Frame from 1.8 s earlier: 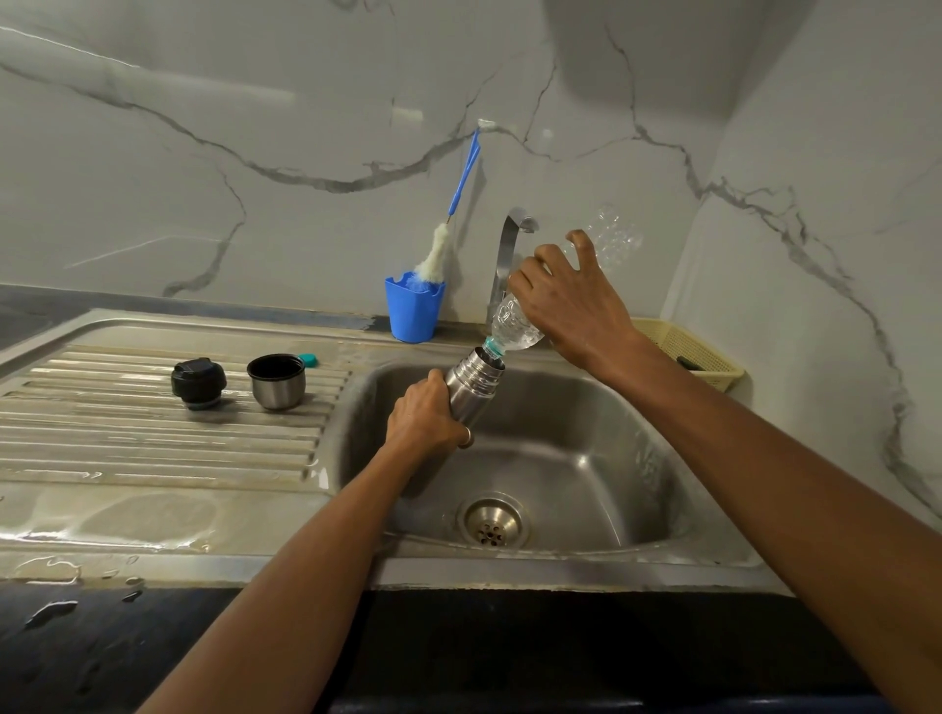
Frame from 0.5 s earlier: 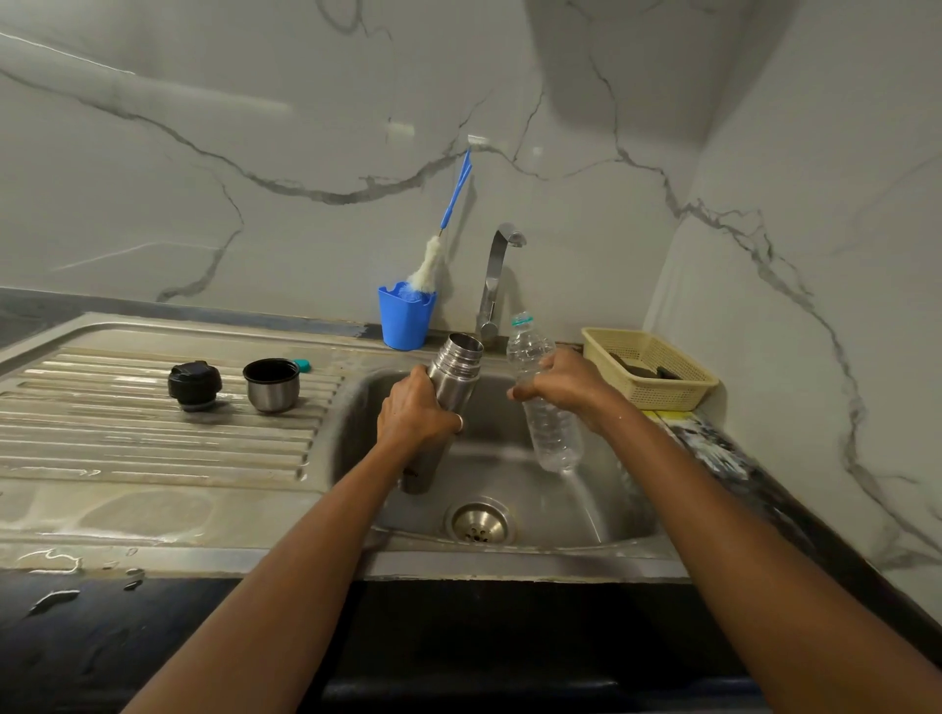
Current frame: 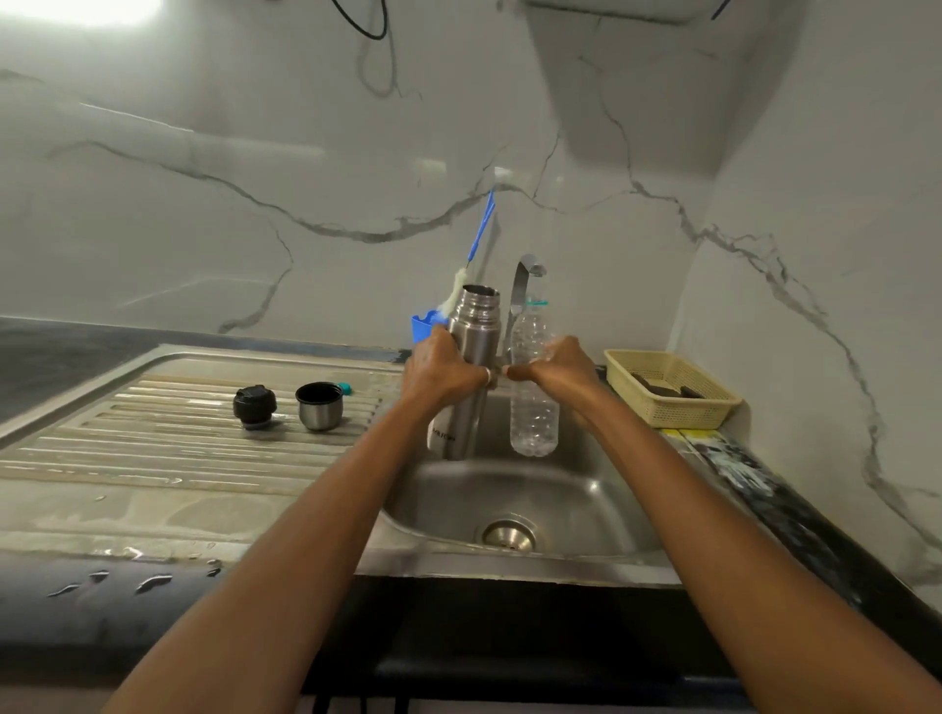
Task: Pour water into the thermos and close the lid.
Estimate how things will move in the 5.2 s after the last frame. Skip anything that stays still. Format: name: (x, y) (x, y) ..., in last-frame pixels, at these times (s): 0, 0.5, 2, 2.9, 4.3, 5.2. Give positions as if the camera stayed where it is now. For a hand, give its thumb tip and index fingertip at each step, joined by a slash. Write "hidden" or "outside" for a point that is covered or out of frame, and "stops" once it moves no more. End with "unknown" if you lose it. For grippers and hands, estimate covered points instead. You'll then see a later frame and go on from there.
steel thermos flask: (465, 372) (332, 311) (232, 357) (157, 349) (447, 424) (451, 436)
clear plastic bottle: (534, 380) (427, 322) (306, 324) stops
black thermos stopper: (255, 406) (255, 406) hidden (236, 372) (465, 339) (462, 361)
left hand: (493, 378)/(456, 350) (381, 314)/(339, 290) (265, 356)/(245, 322) (185, 348)/(179, 317) (472, 430)/(441, 397) (479, 435)/(447, 398)
right hand: (496, 371)/(529, 361) (382, 302)/(435, 287) (282, 334)/(347, 300) (236, 378)/(224, 353) (474, 350)/(448, 326) (465, 371)/(441, 353)

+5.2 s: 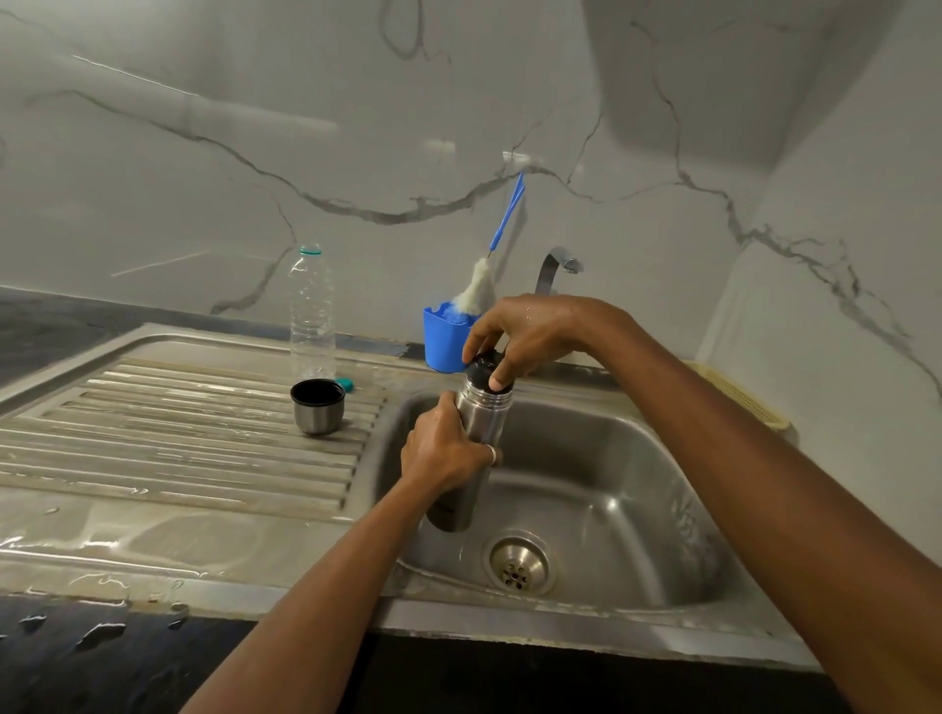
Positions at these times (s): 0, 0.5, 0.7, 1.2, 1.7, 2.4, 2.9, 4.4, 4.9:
steel thermos flask: (469, 453) (468, 455) (469, 455) (473, 456) (474, 456) (485, 466) (477, 463) hidden hidden
left hand: (501, 454)/(467, 409) (500, 455)/(467, 410) (501, 455)/(467, 411) (505, 457)/(473, 413) (508, 456)/(474, 414) (518, 466)/(488, 421) (518, 457)/(481, 410) unknown
right hand: (493, 384)/(464, 360) (482, 384)/(468, 351) (475, 378)/(480, 365) (482, 390)/(474, 363) (466, 354)/(515, 375) (476, 361)/(508, 370) (457, 340)/(505, 363) (325, 377)/(364, 383) (301, 414)/(318, 400)

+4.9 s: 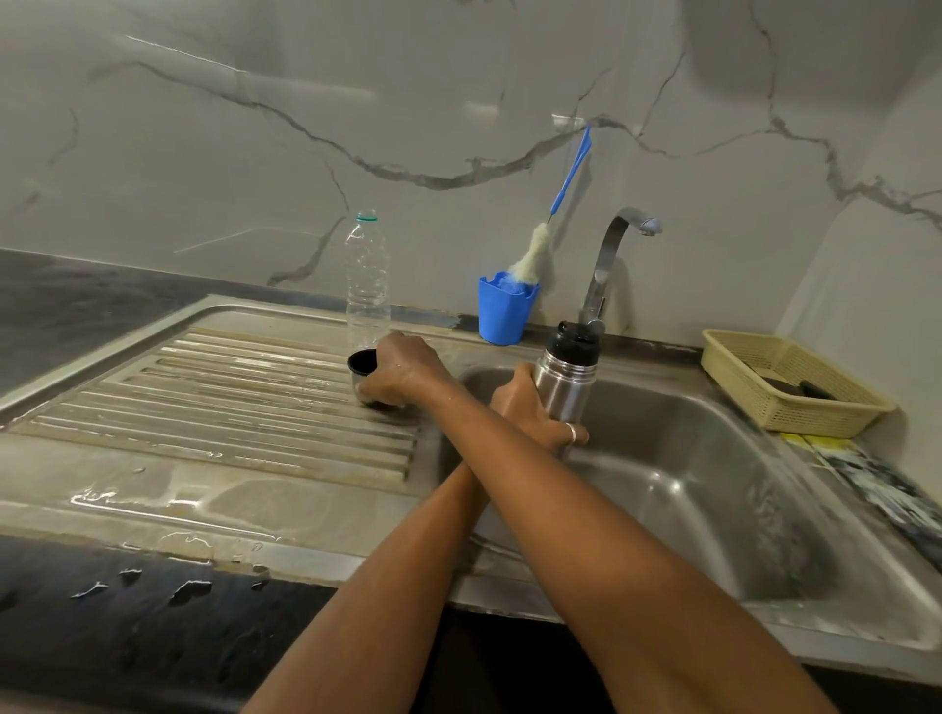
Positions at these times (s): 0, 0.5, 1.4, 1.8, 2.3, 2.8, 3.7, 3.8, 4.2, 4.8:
steel thermos cup lid: (368, 375) (527, 275) (568, 345) (569, 347) (570, 352) (573, 354) (572, 353) (565, 349) (572, 358) (565, 352)
right hand: (363, 384)/(378, 370) (496, 274)/(522, 246) (553, 353)/(558, 325) (565, 351)/(549, 327) (554, 341)/(550, 326) (550, 342)/(560, 335) (556, 343)/(564, 331) (555, 340)/(559, 318) (537, 333)/(579, 339) (527, 316)/(569, 333)

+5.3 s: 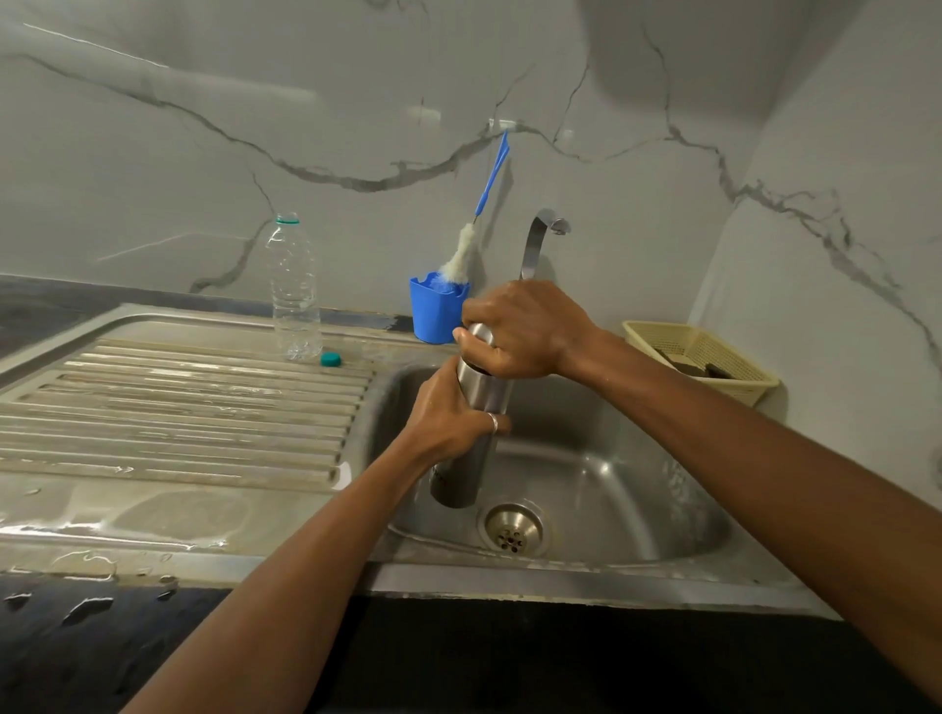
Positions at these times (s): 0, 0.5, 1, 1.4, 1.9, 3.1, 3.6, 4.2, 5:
steel thermos flask: (471, 427) (475, 420) (481, 385) (354, 308) (232, 326) stops
clear plastic bottle: (294, 290) (294, 290) (294, 290) (294, 290) (294, 290) (294, 290) (294, 290) (286, 287) (80, 188)
steel thermos cup lid: (481, 347) (487, 330) (493, 278) (355, 170) (220, 211) (207, 219) stops
teal bottle cap: (331, 359) (331, 359) (331, 359) (331, 359) (331, 359) (331, 359) (328, 357) (330, 332) (347, 252)
left hand: (505, 421)/(485, 370) (512, 408)/(477, 361) (517, 371)/(478, 325) (415, 292)/(359, 243) (274, 303)/(215, 258) (116, 229)/(176, 267) (230, 298)/(219, 281) (287, 278)/(260, 287) (91, 188)/(26, 145)
right hand: (456, 328)/(489, 336) (447, 289)/(495, 319) (463, 457)/(498, 376) (315, 372)/(357, 311) (196, 377)/(237, 320) (322, 376)/(328, 365) (318, 363)/(318, 356) (324, 332)/(331, 327) (335, 253)/(352, 248)

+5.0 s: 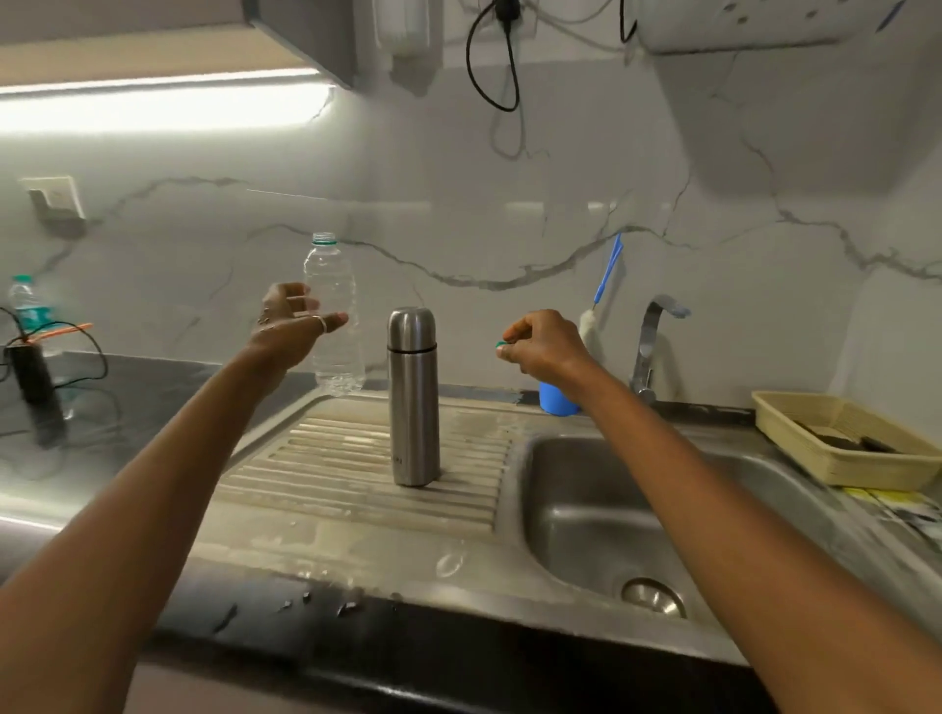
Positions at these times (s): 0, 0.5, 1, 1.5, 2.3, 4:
clear plastic bottle: (333, 315) (483, 417) (584, 435) (592, 451) (597, 442) (485, 368)
teal bottle cap: (502, 346) (548, 340) (610, 343) (614, 361) (618, 344) (484, 320)
left hand: (346, 317)/(310, 292) (503, 415)/(468, 369) (607, 447)/(573, 395) (616, 458)/(595, 407) (616, 450)/(603, 393) (497, 381)/(475, 364)
right hand: (498, 349)/(508, 344) (557, 349)/(555, 335) (620, 350)/(596, 328) (619, 363)/(607, 354) (624, 350)/(611, 342) (491, 406)/(494, 396)

